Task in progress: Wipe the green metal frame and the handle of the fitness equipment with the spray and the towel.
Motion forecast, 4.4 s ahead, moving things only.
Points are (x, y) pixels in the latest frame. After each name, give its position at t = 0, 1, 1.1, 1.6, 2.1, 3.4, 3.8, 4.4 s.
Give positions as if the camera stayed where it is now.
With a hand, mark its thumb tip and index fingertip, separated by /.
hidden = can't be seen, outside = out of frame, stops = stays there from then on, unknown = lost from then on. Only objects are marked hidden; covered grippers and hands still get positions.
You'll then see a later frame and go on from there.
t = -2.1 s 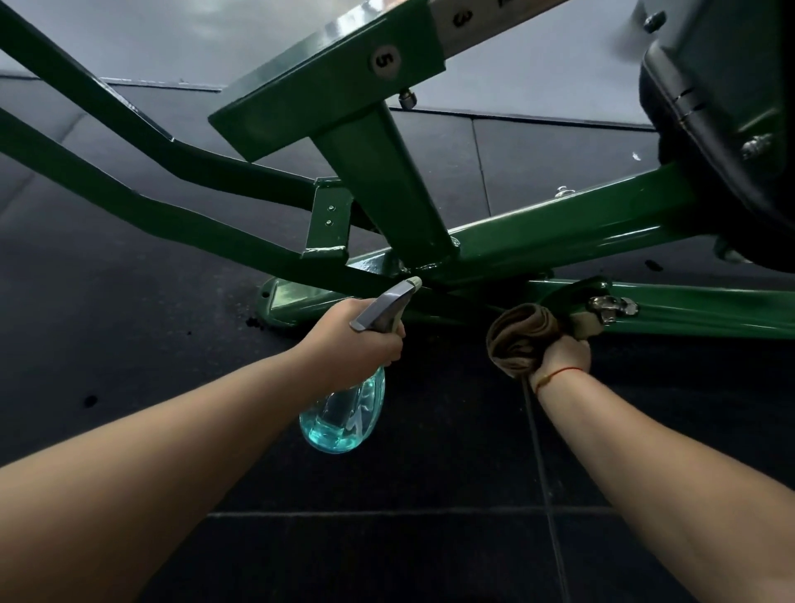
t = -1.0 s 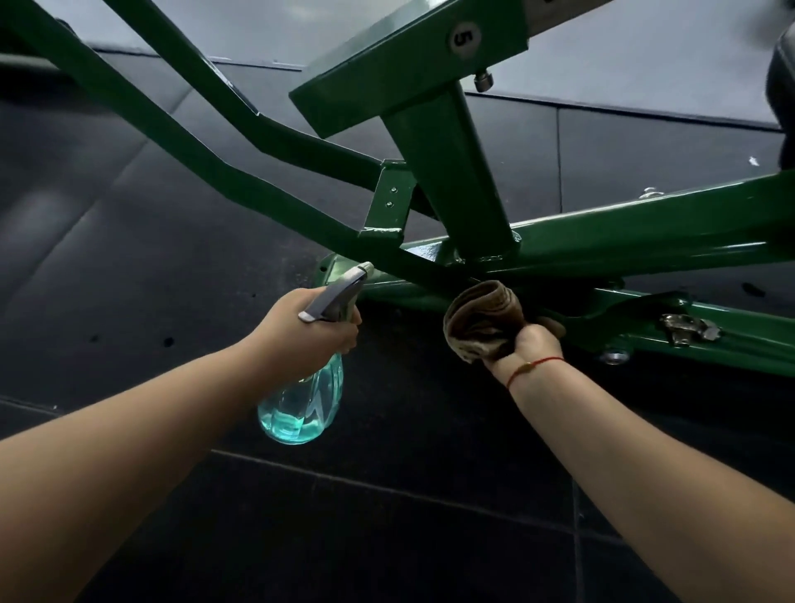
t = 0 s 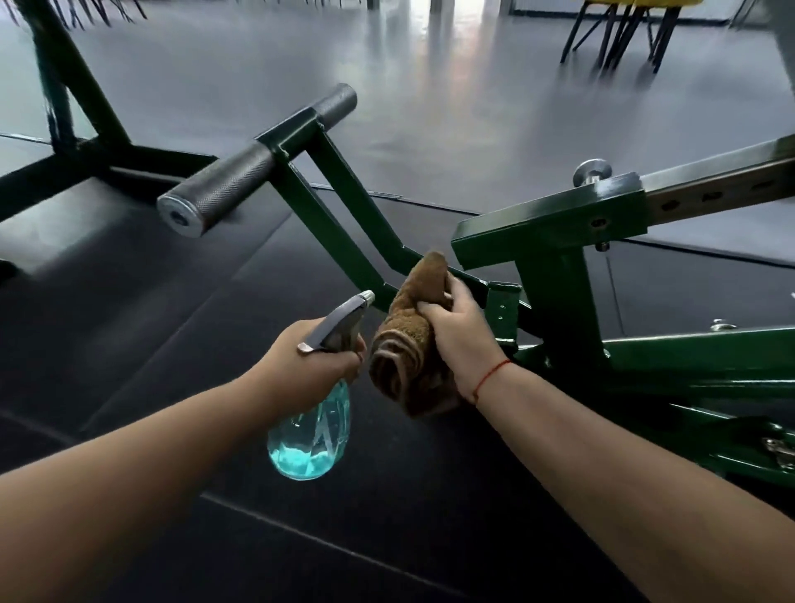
turquoise spray bottle with grey trigger: (317, 400) (280, 377) (279, 379) (291, 384) (308, 395) (314, 378) (294, 343) (292, 342)
folded brown towel: (414, 338) (323, 205) (340, 227) (338, 248) (456, 342) (414, 314) (332, 170) (378, 176)
left hand: (357, 365)/(357, 362) (296, 336)/(298, 336) (297, 337)/(298, 337) (310, 345)/(314, 340) (331, 358)/(340, 353) (343, 342)/(341, 346) (310, 303)/(312, 303) (309, 306)/(314, 302)
right hand: (418, 303)/(425, 272) (317, 216)/(293, 202) (329, 238)/(311, 227) (336, 265)/(309, 250) (443, 361)/(424, 358) (416, 278)/(405, 269) (315, 143)/(329, 115) (360, 149)/(347, 151)

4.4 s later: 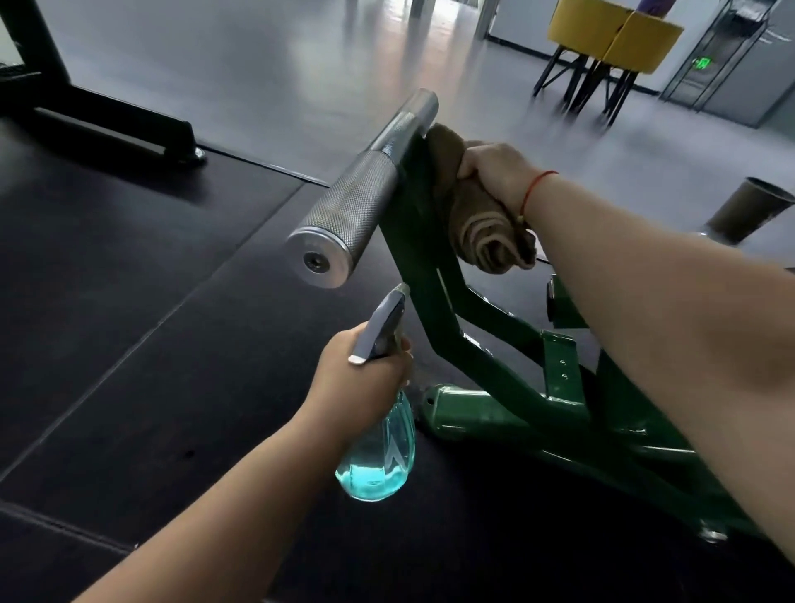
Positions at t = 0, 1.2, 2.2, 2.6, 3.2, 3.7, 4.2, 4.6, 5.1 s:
turquoise spray bottle with grey trigger: (376, 409) (395, 432) (399, 437) (396, 431) (393, 439) (394, 432) (431, 447) (461, 458) (411, 478)
folded brown towel: (475, 209) (463, 214) (510, 278) (515, 281) (530, 281) (494, 182) (555, 285) (573, 286) (550, 305)
left hand: (398, 363)/(407, 359) (419, 384)/(424, 379) (425, 394)/(433, 386) (423, 390)/(432, 381) (421, 399)/(429, 390) (421, 390)/(430, 379) (472, 400)/(477, 399) (496, 411)/(506, 406) (463, 390)/(460, 393)
right hand: (458, 173)/(445, 174) (473, 188)/(472, 155) (484, 318)/(473, 319) (512, 337)/(494, 339) (524, 352)/(514, 342) (451, 198)/(424, 196) (498, 272)/(497, 258) (561, 252)/(571, 239) (552, 251)/(537, 231)

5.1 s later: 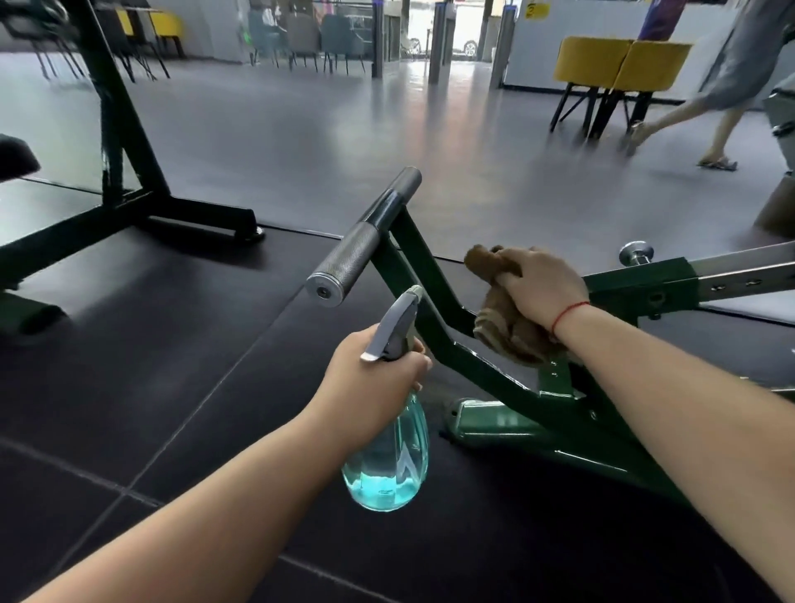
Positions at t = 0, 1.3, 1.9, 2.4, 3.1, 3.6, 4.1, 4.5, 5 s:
turquoise spray bottle with grey trigger: (386, 414) (270, 390) (261, 382) (282, 360) (264, 274) (271, 236) (296, 210) (327, 222) (316, 223)
folded brown towel: (509, 311) (350, 278) (364, 321) (376, 337) (383, 226) (395, 181) (406, 187) (427, 194) (412, 179)
left hand: (415, 359)/(415, 362) (286, 322)/(276, 332) (287, 309)/(288, 313) (314, 294)/(298, 298) (288, 239)/(290, 239) (296, 202)/(307, 212) (327, 180)/(329, 187) (358, 188)/(349, 194) (356, 190)/(348, 203)
right hand: (501, 270)/(493, 258) (311, 231)/(304, 251) (388, 277)/(354, 286) (373, 281)/(355, 281) (359, 202)/(344, 177) (384, 173)/(376, 170) (381, 175)/(388, 171) (416, 159)/(414, 165) (373, 179)/(367, 179)

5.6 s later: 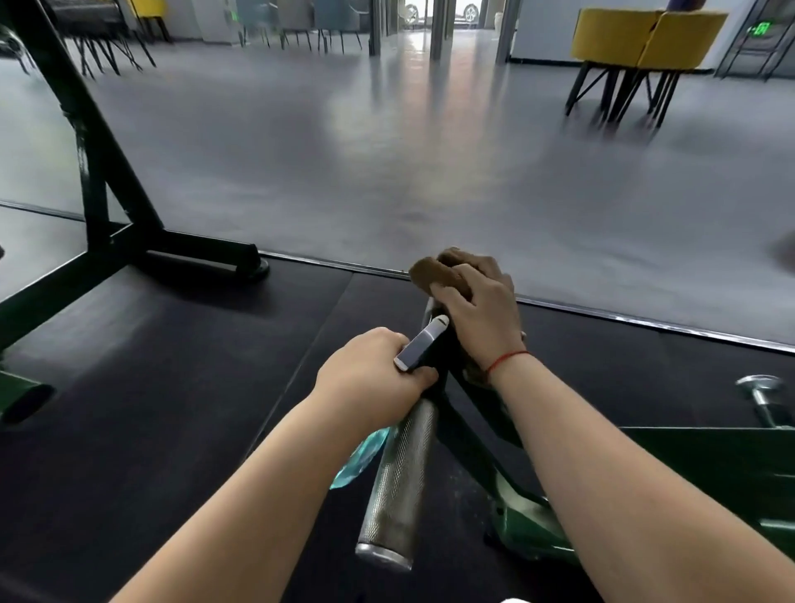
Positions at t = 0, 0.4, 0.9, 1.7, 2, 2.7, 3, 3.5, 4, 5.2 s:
turquoise spray bottle with grey trigger: (379, 416) (378, 411) (372, 418) (359, 433) (333, 427) (300, 466) (276, 475) (279, 490) (282, 492) (327, 469)
folded brown towel: (462, 298) (485, 325) (431, 301) (464, 295) (462, 275) (437, 313) (433, 392) (436, 339) (419, 457) (481, 490)
left hand: (435, 366)/(405, 379) (433, 365)/(396, 376) (438, 370)/(409, 384) (413, 370)/(394, 394) (380, 360)/(356, 386) (355, 390)/(333, 410) (321, 415)/(319, 414) (309, 428)/(322, 424) (319, 429)/(332, 425) (420, 408)/(390, 428)
right hand: (437, 282)/(435, 274) (485, 277)/(470, 293) (450, 279)/(422, 290) (407, 295)/(411, 287) (390, 310)/(418, 304) (363, 349)/(402, 338) (320, 408)/(370, 410) (375, 324)/(393, 315) (364, 433)/(378, 414) (548, 416)/(506, 414)

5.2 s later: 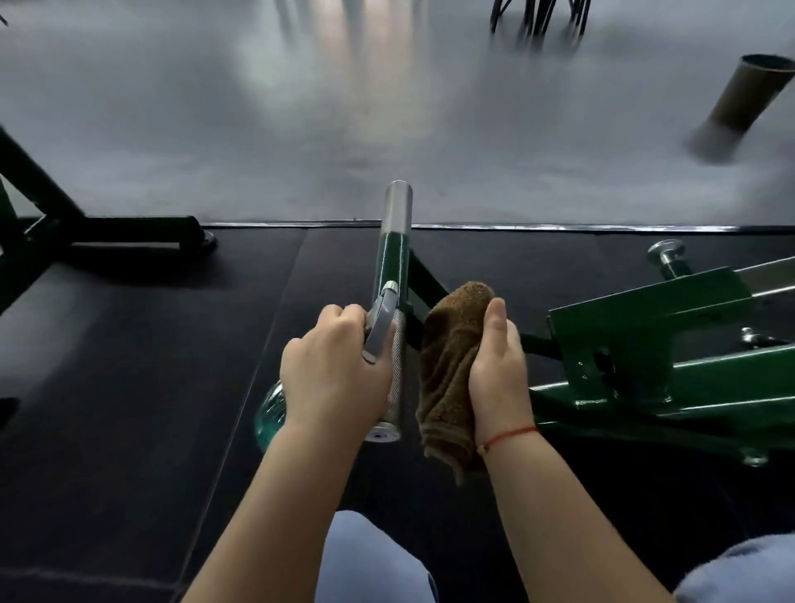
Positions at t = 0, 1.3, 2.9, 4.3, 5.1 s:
turquoise spray bottle with grey trigger: (317, 379) hidden hidden outside outside
folded brown towel: (452, 373) outside outside outside outside
right hand: (497, 300)/(464, 309) (770, 65)/(721, 138) outside outside outside

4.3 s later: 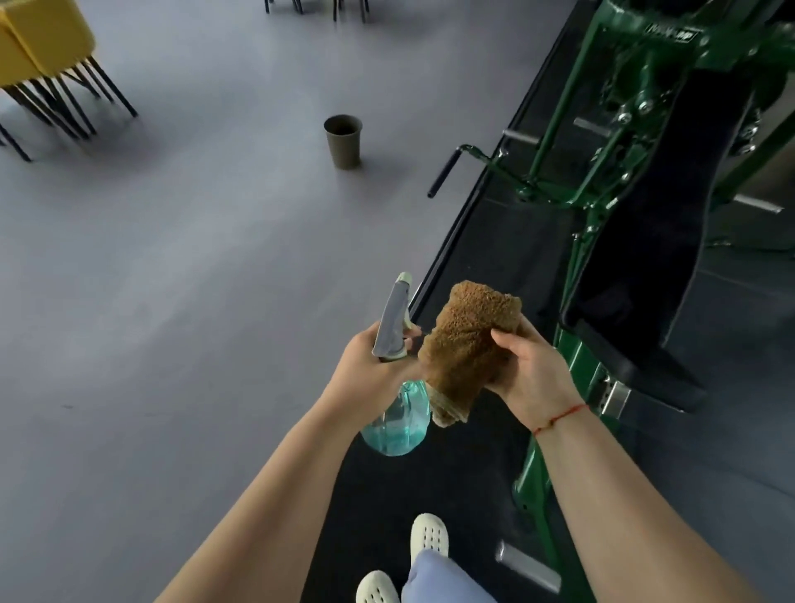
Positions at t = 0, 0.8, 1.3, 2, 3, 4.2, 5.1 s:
turquoise spray bottle with grey trigger: (396, 383) (494, 173) (549, 179) (532, 280) (527, 381) (539, 413) (538, 401)
folded brown towel: (466, 348) (552, 170) (603, 219) (542, 379) (528, 436) (569, 453) (582, 443)
left hand: (430, 367)/(423, 341) (519, 172)/(513, 165) (562, 185)/(565, 186) (549, 298)/(558, 295) (532, 396)/(540, 397) (542, 424)/(546, 418) (538, 412)/(548, 409)
right hand: (490, 334)/(482, 306) (578, 144)/(608, 153) (637, 213)/(623, 213) (567, 397)/(566, 391) (555, 450)/(540, 457) (581, 449)/(594, 468) (579, 442)/(587, 445)

